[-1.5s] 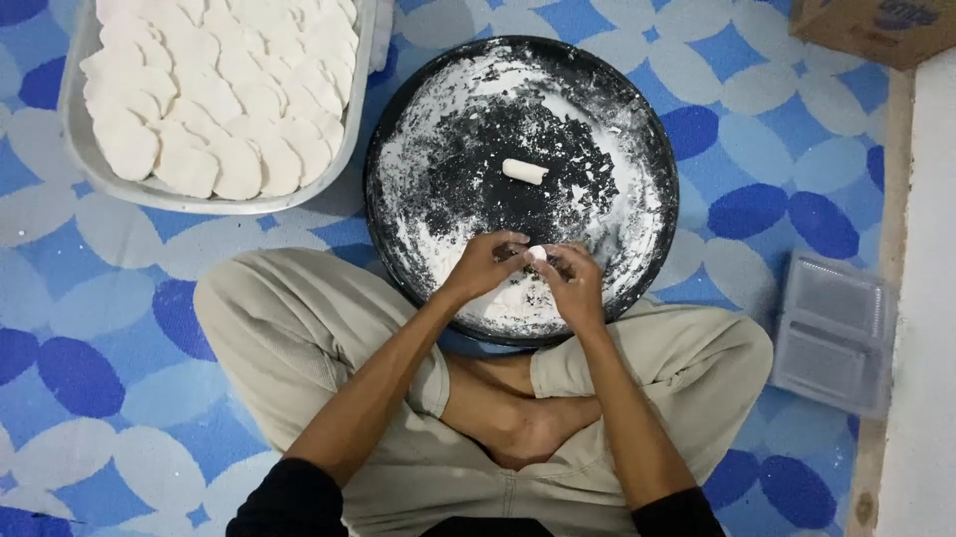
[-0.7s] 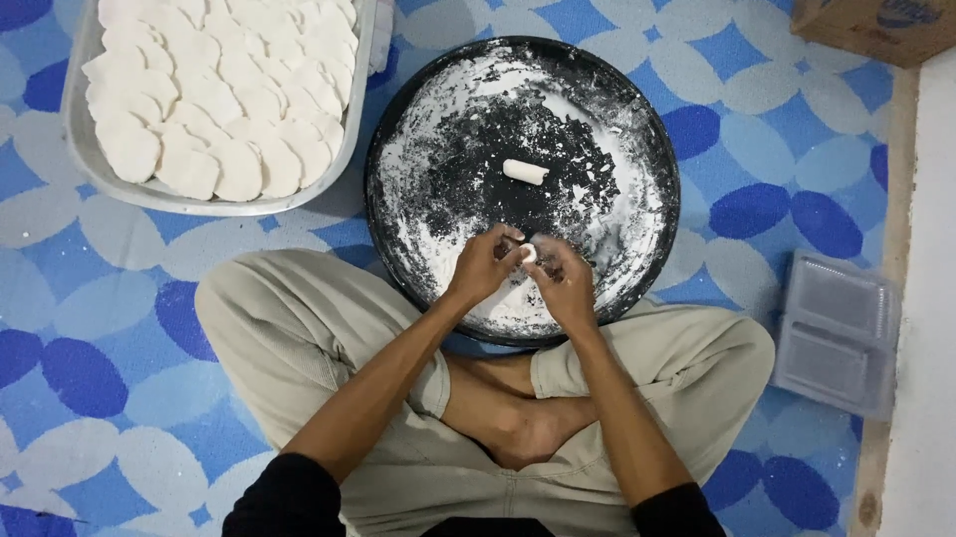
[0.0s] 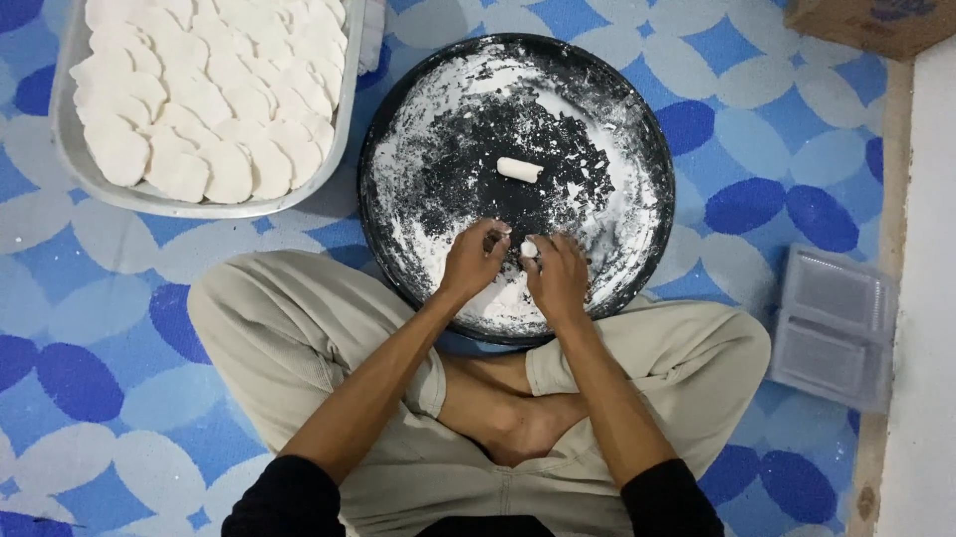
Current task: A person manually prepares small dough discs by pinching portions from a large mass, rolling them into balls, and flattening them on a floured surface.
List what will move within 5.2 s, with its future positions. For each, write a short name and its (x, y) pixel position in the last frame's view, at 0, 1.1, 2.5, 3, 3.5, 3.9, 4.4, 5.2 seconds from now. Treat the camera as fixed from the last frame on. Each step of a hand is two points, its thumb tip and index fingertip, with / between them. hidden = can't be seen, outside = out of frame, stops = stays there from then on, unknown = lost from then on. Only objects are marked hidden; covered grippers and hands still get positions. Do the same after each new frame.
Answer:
left hand: (503, 239)/(505, 229) (520, 249)/(518, 245) (519, 249)/(516, 247) (521, 251)/(520, 247) (520, 258)/(518, 256) (523, 260)/(520, 255) stops

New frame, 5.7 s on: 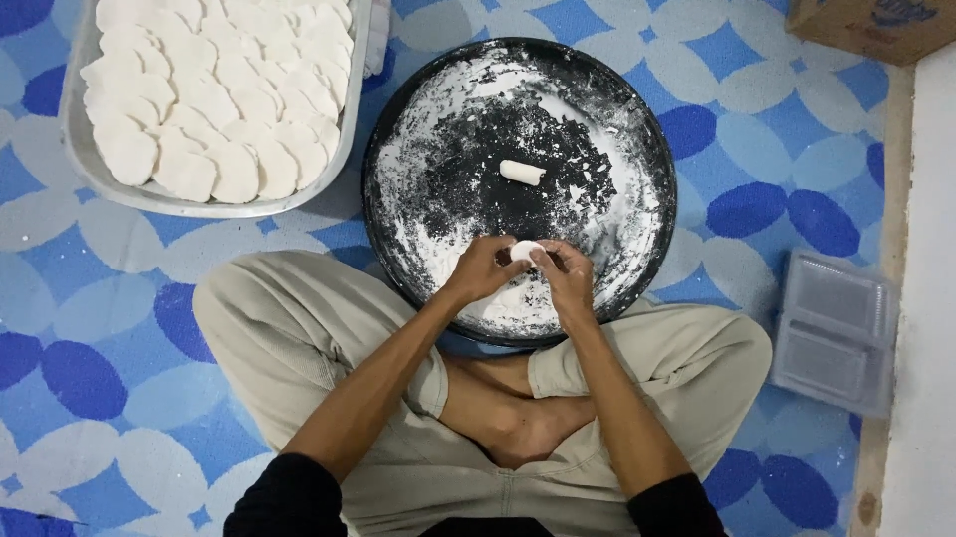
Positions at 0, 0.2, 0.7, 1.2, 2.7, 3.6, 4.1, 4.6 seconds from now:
left hand: (526, 267)/(517, 265) (530, 264)/(525, 262) (529, 263)/(522, 264) (523, 259)/(517, 262) (525, 249)/(524, 244) (525, 252)/(528, 237) (525, 255)/(526, 254) (532, 269)/(533, 259)

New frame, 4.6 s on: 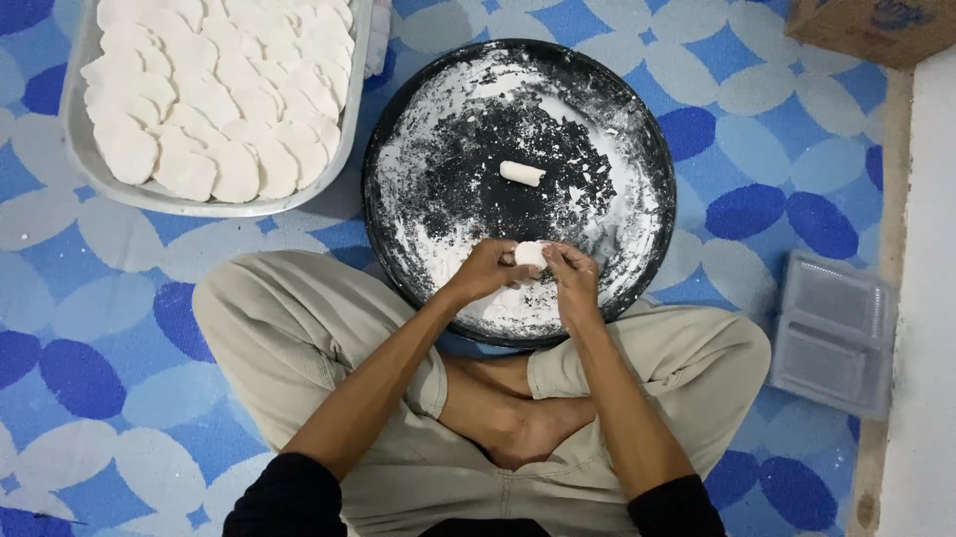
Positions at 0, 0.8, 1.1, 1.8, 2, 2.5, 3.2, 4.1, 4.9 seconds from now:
flat white dough disc: (530, 255) (534, 252) (536, 250) (535, 246) (537, 241) (532, 244) (529, 254) (535, 259) (390, 188)
left hand: (533, 271)/(533, 261) (534, 266)/(535, 258) (532, 266)/(536, 259) (525, 260)/(518, 265) (524, 252)/(523, 250) (513, 238)/(519, 240) (525, 256)/(523, 258) (524, 259)/(530, 234) (345, 212)/(337, 183)
right hand: (544, 246)/(543, 246) (538, 251)/(536, 247) (544, 248)/(540, 245) (544, 249)/(546, 246) (541, 248)/(545, 248) (539, 250)/(538, 250) (542, 247)/(543, 244) (535, 253)/(541, 253) (369, 194)/(386, 180)

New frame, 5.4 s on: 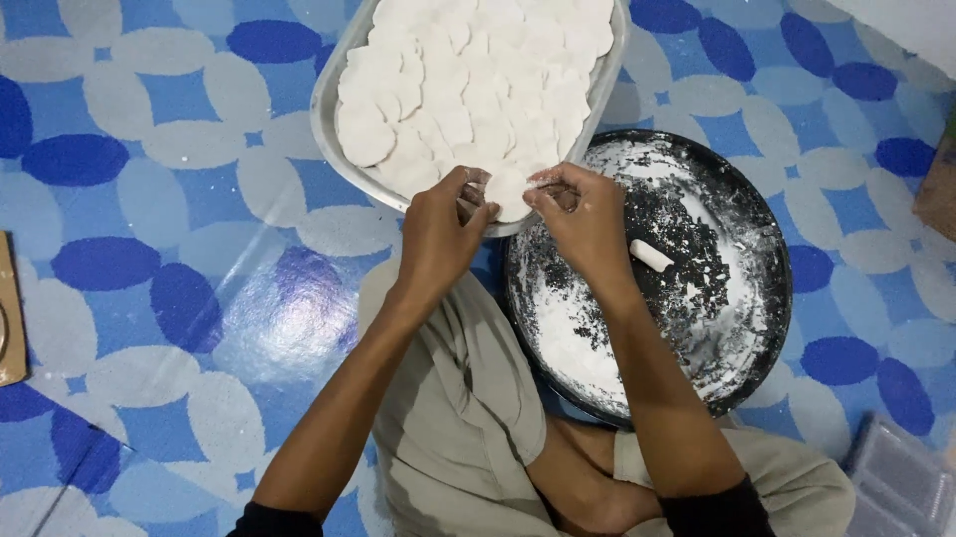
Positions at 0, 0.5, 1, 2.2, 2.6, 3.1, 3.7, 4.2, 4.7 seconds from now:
short white dough log: (650, 255) (650, 255) (657, 259) (639, 326) (646, 326) (647, 320) (659, 256) stops
small white dough lump: hidden hidden hidden hidden hidden (680, 325) (682, 321) (667, 319) (640, 313)
left hand: (491, 212)/(485, 187) (517, 223)/(513, 202) (635, 285)/(644, 261) (648, 338)/(659, 320) (657, 340)/(664, 322) (662, 332)/(669, 314) (659, 269)/(664, 253) (645, 342)/(663, 323) (632, 327)/(639, 312)
right hand: (531, 197)/(533, 185) (572, 186)/(572, 175) (667, 257)/(681, 245) (669, 338)/(676, 324) (676, 332)/(674, 322) (683, 326)/(680, 319) (680, 333)/(686, 316) (673, 329)/(673, 314) (641, 308)/(641, 309)

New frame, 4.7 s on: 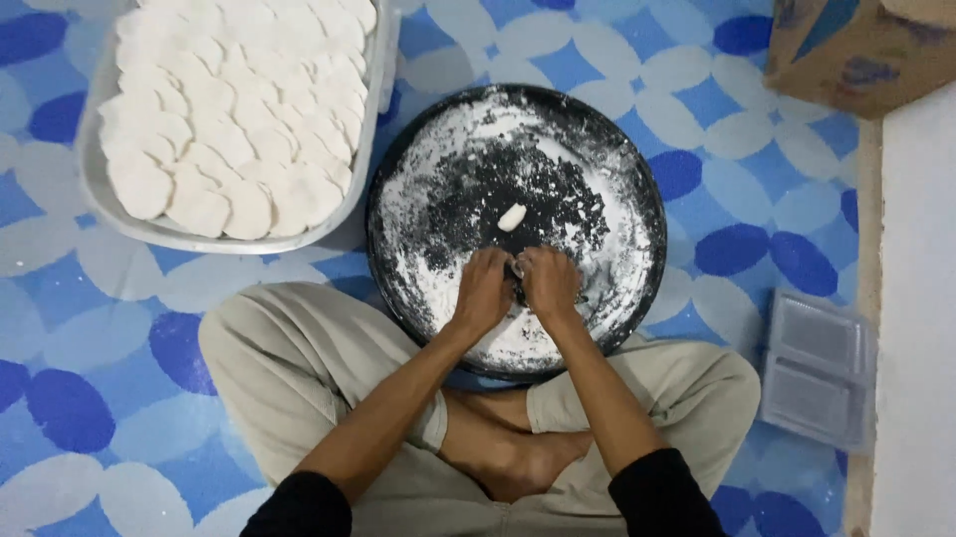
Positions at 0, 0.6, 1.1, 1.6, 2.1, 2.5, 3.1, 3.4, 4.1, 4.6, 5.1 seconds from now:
left hand: (506, 283)/(509, 267) (510, 280)/(511, 269) (507, 267)/(514, 255) (519, 267)/(513, 266) (517, 271)/(513, 265) (517, 276)/(514, 263) (515, 270)/(513, 264) (512, 268)/(511, 262) (511, 272)/(512, 263) (512, 274)/(513, 270) (518, 279)/(517, 269)
right hand: (522, 260)/(523, 261) (517, 270)/(522, 275) (526, 261)/(526, 255) (533, 260)/(529, 262) (511, 355)/(515, 363) (514, 380)/(521, 374) (528, 280)/(526, 263) (522, 275)/(522, 258) (518, 265)/(527, 260) (522, 285)/(531, 272) (532, 273)/(533, 264)

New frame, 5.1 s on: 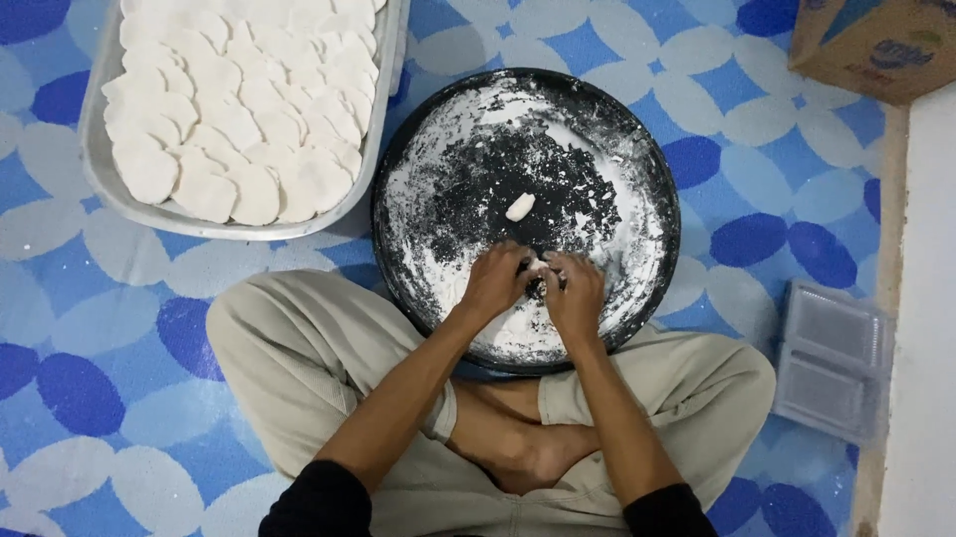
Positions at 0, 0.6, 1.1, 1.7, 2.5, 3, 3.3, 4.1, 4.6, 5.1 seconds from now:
right hand: (545, 267)/(546, 257) (527, 276)/(531, 291) (535, 280)/(537, 274) (543, 269)/(541, 264) (545, 278)/(541, 274) (548, 275)/(550, 260) (542, 284)/(542, 269) (546, 272)/(545, 272) (538, 267)/(545, 265) (539, 275)/(539, 269)

